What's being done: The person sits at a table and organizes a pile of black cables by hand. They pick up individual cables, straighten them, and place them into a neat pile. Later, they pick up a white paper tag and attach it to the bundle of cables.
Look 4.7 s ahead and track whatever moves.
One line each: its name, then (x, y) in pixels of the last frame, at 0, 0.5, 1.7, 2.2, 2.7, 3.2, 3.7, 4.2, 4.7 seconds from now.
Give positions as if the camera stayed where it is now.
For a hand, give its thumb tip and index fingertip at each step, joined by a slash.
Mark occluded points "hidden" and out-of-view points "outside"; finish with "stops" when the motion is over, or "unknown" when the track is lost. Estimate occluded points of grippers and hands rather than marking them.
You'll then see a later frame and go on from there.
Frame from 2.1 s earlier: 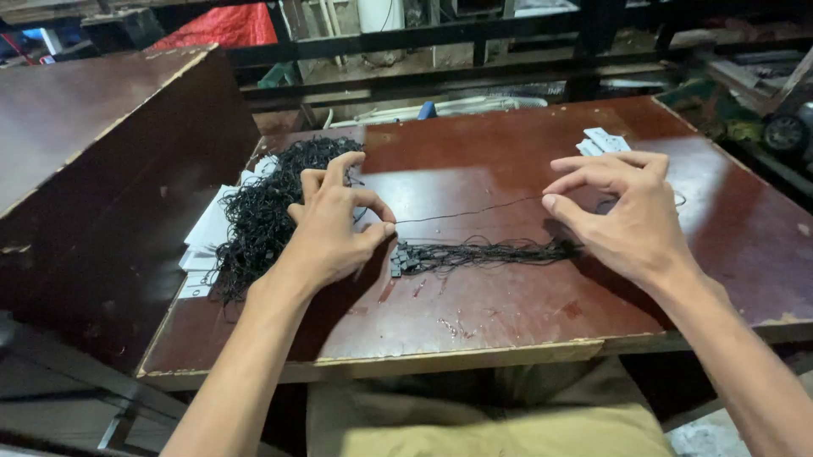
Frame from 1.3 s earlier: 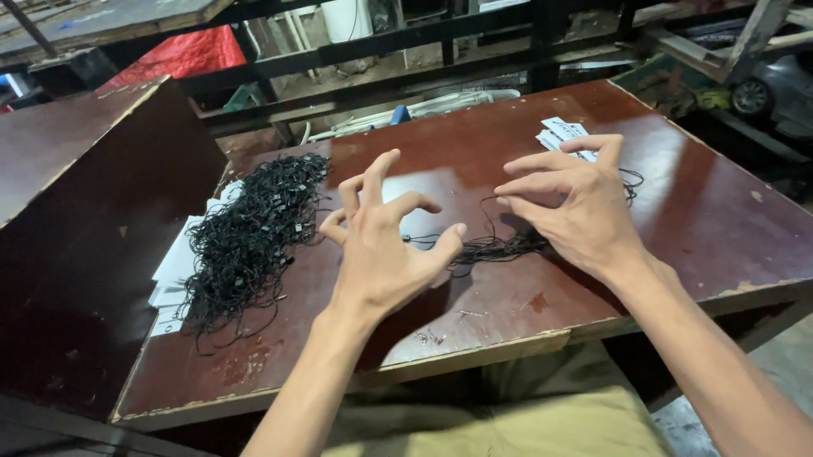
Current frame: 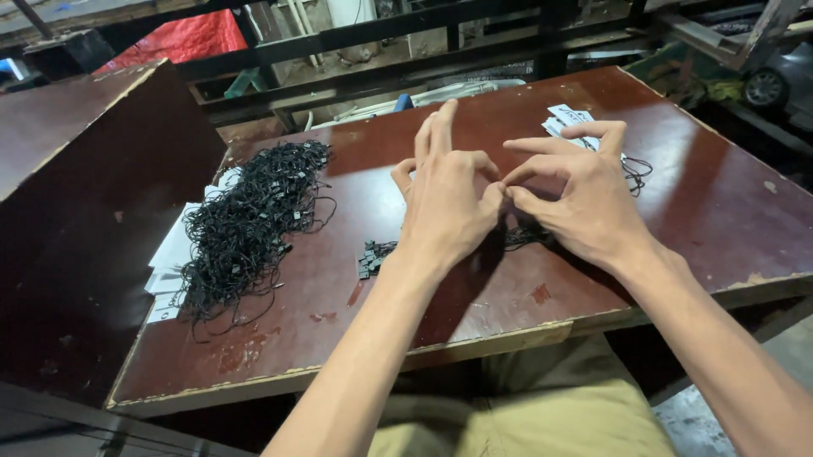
thin black cable with plastic end: (503, 189) (500, 187) (484, 184) (453, 186) (443, 186) (434, 195) (430, 201) (440, 211) (447, 224)
left hand: (495, 191)/(499, 190) (491, 188)/(501, 201) (469, 189)/(474, 198) (423, 193)/(423, 206) (390, 197)/(392, 206) (366, 213)/(368, 223) (351, 224)/(355, 235) (359, 231)/(363, 238) (370, 241)/(374, 243)
right hand: (509, 195)/(506, 191) (506, 190)/(504, 184) (513, 188)/(509, 185) (513, 189)/(511, 185) (512, 188)/(509, 187) (509, 191)/(508, 188) (511, 188)/(512, 188) (523, 197)/(522, 201) (541, 207)/(536, 221)

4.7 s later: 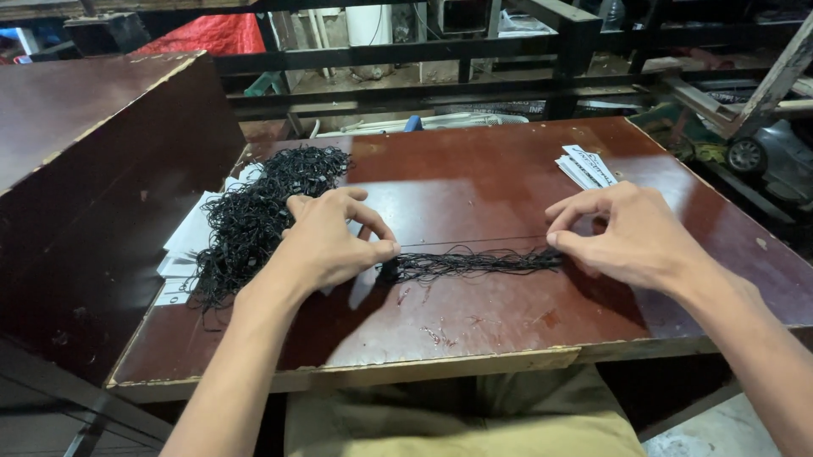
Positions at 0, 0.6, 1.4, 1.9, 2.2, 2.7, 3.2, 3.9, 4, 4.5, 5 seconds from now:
thin black cable with plastic end: (471, 241) (475, 247) (474, 250) (470, 255) (471, 255) (471, 256) (473, 259) hidden hidden hidden hidden
left hand: (395, 250)/(396, 251) (386, 250)/(393, 261) (382, 259)/(385, 268) (386, 264)/(389, 268) (382, 260)/(394, 264) (371, 264)/(405, 250) (380, 249)/(403, 253) (313, 219)/(313, 218) (316, 215)/(312, 216) (321, 205)/(315, 212) (321, 211)/(320, 201)
right hand: (559, 236)/(552, 249) (564, 247)/(556, 261) (556, 248)/(552, 258) (560, 252)/(553, 263) (561, 253)/(555, 266) (558, 255)/(547, 256) (568, 254)/(547, 251) (426, 213)/(421, 214) (408, 211)/(405, 211) (345, 191)/(342, 188) (355, 187)/(358, 196)

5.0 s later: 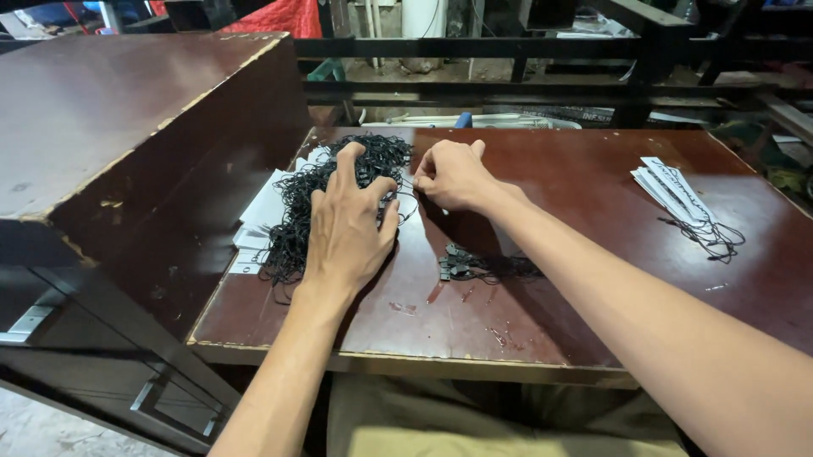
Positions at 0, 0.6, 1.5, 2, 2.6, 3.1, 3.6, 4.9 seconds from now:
thin black cable with plastic end: (412, 193) (422, 179) (445, 184) (457, 189) (463, 193) (469, 182) (473, 200) (485, 208)
left hand: (390, 201)/(389, 191) (383, 216)/(366, 163) (380, 188)/(383, 185) (355, 190)/(352, 189) (382, 200)/(377, 186) (340, 190)/(334, 193) (340, 183)/(331, 181) (408, 198)/(414, 183)
right hand: (419, 180)/(420, 190) (441, 187)/(445, 191) (487, 180)/(489, 190) (516, 190)/(516, 199) (520, 187)/(517, 191) (544, 179)/(549, 178) (538, 207)/(544, 212) (555, 205)/(561, 212)

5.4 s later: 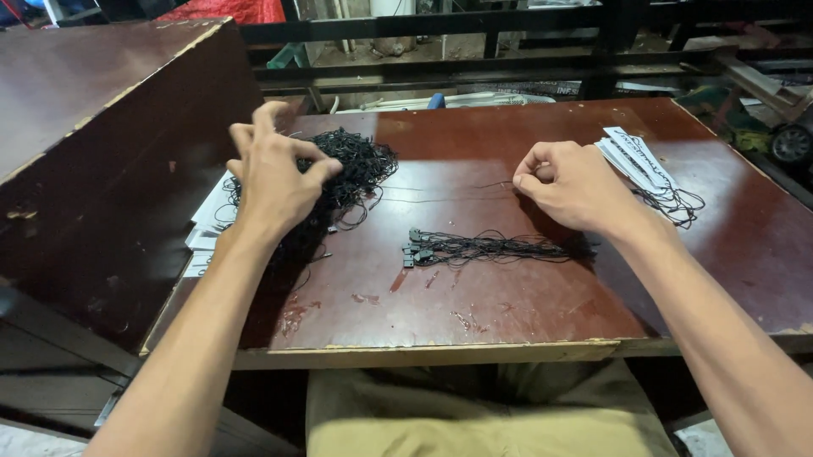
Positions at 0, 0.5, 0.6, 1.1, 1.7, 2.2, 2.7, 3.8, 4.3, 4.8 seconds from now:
thin black cable with plastic end: (447, 189) (448, 178) (449, 175) (463, 187) (467, 185) (469, 188) (468, 188) (453, 200) (445, 201) (430, 196)
left hand: (333, 167)/(325, 171) (367, 182)/(370, 174) (370, 190)/(371, 185) (316, 174)/(311, 180) (336, 177)/(332, 172) (330, 195)/(337, 193) (352, 171)/(366, 163) (407, 216)/(405, 213) (407, 214)/(408, 199) (405, 206)/(400, 202)
right hand: (515, 181)/(518, 186) (525, 166)/(523, 171) (526, 159)/(526, 161) (516, 183)/(525, 191) (520, 184)/(525, 191) (524, 186)/(528, 191) (528, 188)/(528, 191) (429, 202)/(424, 198) (424, 202)/(422, 205) (419, 200)/(421, 207)

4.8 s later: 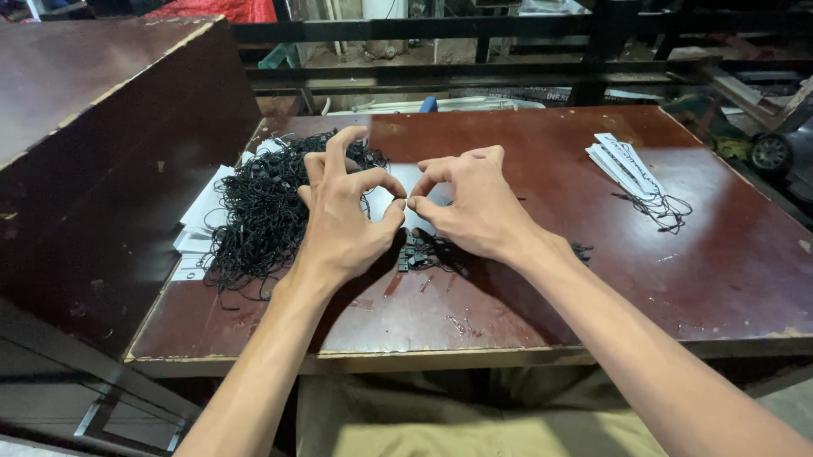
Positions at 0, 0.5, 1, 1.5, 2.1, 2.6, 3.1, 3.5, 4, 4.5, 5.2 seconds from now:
thin black cable with plastic end: (426, 201) (429, 197) (453, 194) (464, 189) (467, 209) (476, 207) (470, 207) (471, 206) (473, 205) (490, 196) (474, 189)
left hand: (400, 210)/(396, 206) (396, 211)/(392, 209) (392, 210)/(388, 208) (389, 209)/(385, 207) (392, 217)/(392, 215) (453, 196)/(453, 190) (520, 214)/(524, 186) (525, 210)/(528, 205) (529, 205)/(529, 202) (473, 204)/(470, 200) (393, 195)/(390, 195)
right hand: (415, 204)/(416, 211) (444, 208)/(442, 207) (487, 201)/(488, 202) (530, 190)/(529, 190) (540, 208)/(542, 197) (539, 207)/(538, 198) (541, 208)/(542, 198) (545, 205)/(543, 197) (545, 207)/(545, 196) (548, 201)/(547, 191) (555, 196)/(558, 185)

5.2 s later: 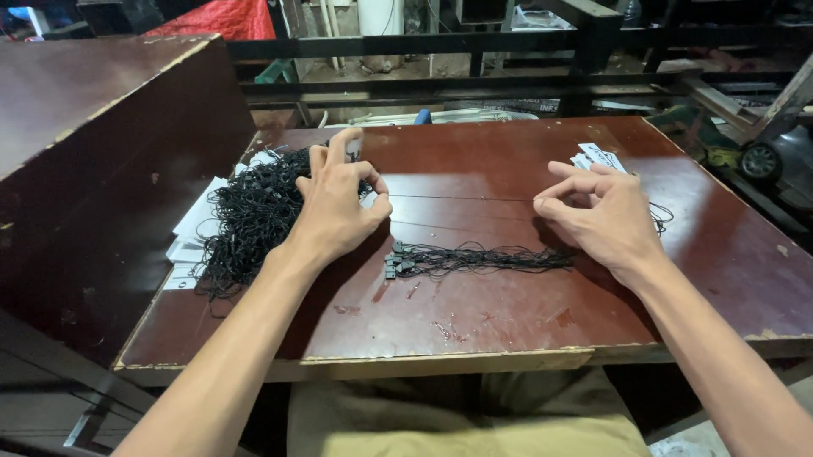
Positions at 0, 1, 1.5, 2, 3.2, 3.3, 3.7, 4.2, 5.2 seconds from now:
thin black cable with plastic end: (460, 198) (481, 231) (486, 248) (487, 252) (483, 258) hidden hidden hidden hidden
thin black cable with plastic end: hidden hidden hidden hidden hidden hidden hidden (352, 221) (365, 199)
left hand: (381, 204)/(378, 204) (397, 235)/(398, 245) (388, 252)/(401, 261) (394, 250)/(403, 258) (346, 220)/(339, 192) (333, 219)/(334, 188) (312, 227)/(313, 206) (316, 229)/(318, 223) (346, 207)/(341, 208)
right hand: (537, 204)/(540, 192) (565, 231)/(564, 235) (571, 256)/(570, 258) (570, 258)/(578, 270) (576, 248)/(580, 267) (573, 235)/(578, 256) (442, 219)/(434, 219) (366, 222)/(367, 224) (383, 195)/(400, 203)

